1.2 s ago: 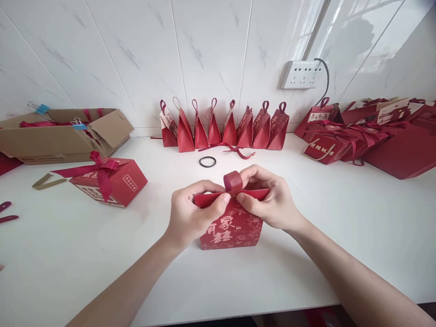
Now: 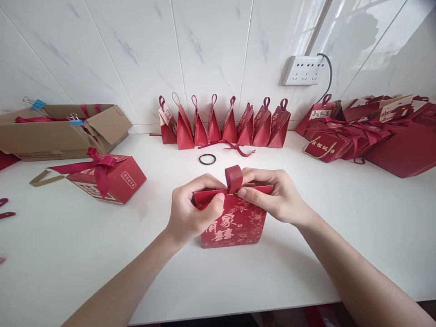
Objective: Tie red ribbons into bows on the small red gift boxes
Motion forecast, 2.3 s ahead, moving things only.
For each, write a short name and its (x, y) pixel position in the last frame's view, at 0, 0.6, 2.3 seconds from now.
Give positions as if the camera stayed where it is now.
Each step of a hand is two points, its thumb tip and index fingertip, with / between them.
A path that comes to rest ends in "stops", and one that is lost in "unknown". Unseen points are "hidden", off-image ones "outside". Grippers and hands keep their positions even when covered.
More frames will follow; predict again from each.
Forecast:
red patterned gift bag with strap loop: (233, 218) (232, 219) (313, 224)
left hand: (223, 194)/(227, 198) (229, 197)/(223, 202) (203, 178)/(206, 189)
right hand: (237, 192)/(234, 194) (238, 191)/(236, 197) (414, 159)/(356, 168)

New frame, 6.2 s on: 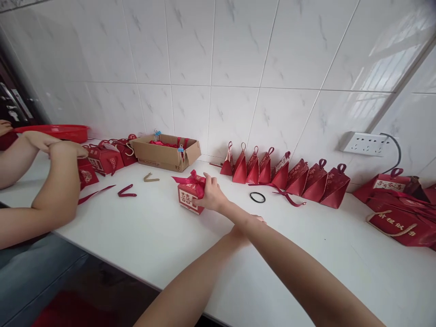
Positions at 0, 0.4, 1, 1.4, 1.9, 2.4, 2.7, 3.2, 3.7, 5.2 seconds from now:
red gift box with lettering and ribbon bow: (191, 193) (270, 196) (294, 222) (293, 222) (294, 221) (295, 219) (293, 219) (296, 218) (295, 218) (301, 224)
left hand: (266, 223)/(262, 231) (258, 213)/(260, 206) (267, 207)/(263, 198) (271, 215)/(263, 205) (268, 211)/(258, 220) (270, 209)/(261, 215) (270, 211)/(258, 214) (273, 211)/(266, 207) (269, 207)/(261, 220) (269, 209)/(264, 219)
right hand: (192, 206)/(202, 174) (276, 217)/(292, 177) (303, 226)/(301, 216) (301, 218)/(307, 229) (304, 217)/(306, 228) (307, 214)/(306, 225) (307, 216)/(309, 227) (308, 218)/(306, 226) (306, 216)/(303, 225) (289, 269)/(276, 248)

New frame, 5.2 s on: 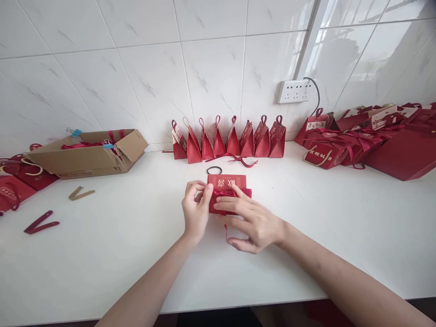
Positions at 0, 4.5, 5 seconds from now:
right hand: (230, 238)/(218, 222) outside (321, 150)/(329, 144)

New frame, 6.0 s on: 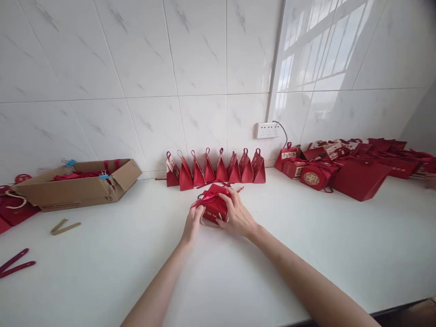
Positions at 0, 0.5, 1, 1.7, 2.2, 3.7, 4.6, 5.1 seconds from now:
red gift box with gold rope handle: (213, 205) (216, 210) (219, 210) (217, 210) (211, 212) (213, 212) (216, 216) (215, 217)
left hand: (203, 202)/(205, 198) (214, 216)/(201, 192) (220, 229)/(204, 194) (207, 218)/(202, 194) (206, 209)/(199, 195) (213, 216)/(201, 197) (220, 221)/(202, 200) (220, 217)/(202, 200)
right hand: (218, 213)/(219, 190) (224, 225)/(224, 195) (231, 202)/(228, 200) (234, 204)/(230, 204) (223, 212)/(227, 212) (231, 256)/(242, 267) (208, 239)/(211, 253) unknown

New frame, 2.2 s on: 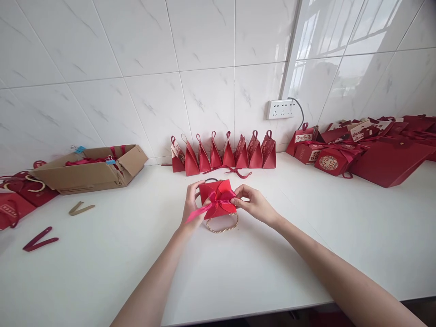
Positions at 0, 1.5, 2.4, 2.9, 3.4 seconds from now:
left hand: (212, 196)/(205, 182) (220, 203)/(207, 184) (227, 209)/(208, 187) (228, 204)/(208, 187) (217, 203)/(207, 187)
right hand: (231, 199)/(235, 199) (239, 243)/(250, 255) (215, 226)/(218, 239) unknown

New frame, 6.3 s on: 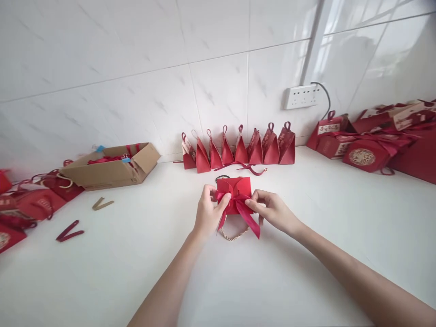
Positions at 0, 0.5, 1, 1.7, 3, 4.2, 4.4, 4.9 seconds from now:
red gift box with gold rope handle: (234, 197) (240, 198) (241, 203) (239, 203) (249, 185) (237, 198) (240, 203) (311, 250)
left hand: (227, 193)/(217, 196) (226, 195)/(220, 205) (229, 199)/(222, 209) (226, 198)/(220, 209) (206, 186)/(210, 196) (139, 144)/(147, 148) (188, 165)/(191, 160) (289, 304)/(268, 224)
right hand: (243, 198)/(255, 208) (257, 197)/(257, 203) (249, 199)/(256, 207) (253, 193)/(258, 190) (268, 182)/(256, 184) (262, 199)/(259, 205) (254, 203)/(245, 189) (341, 214)/(296, 218)

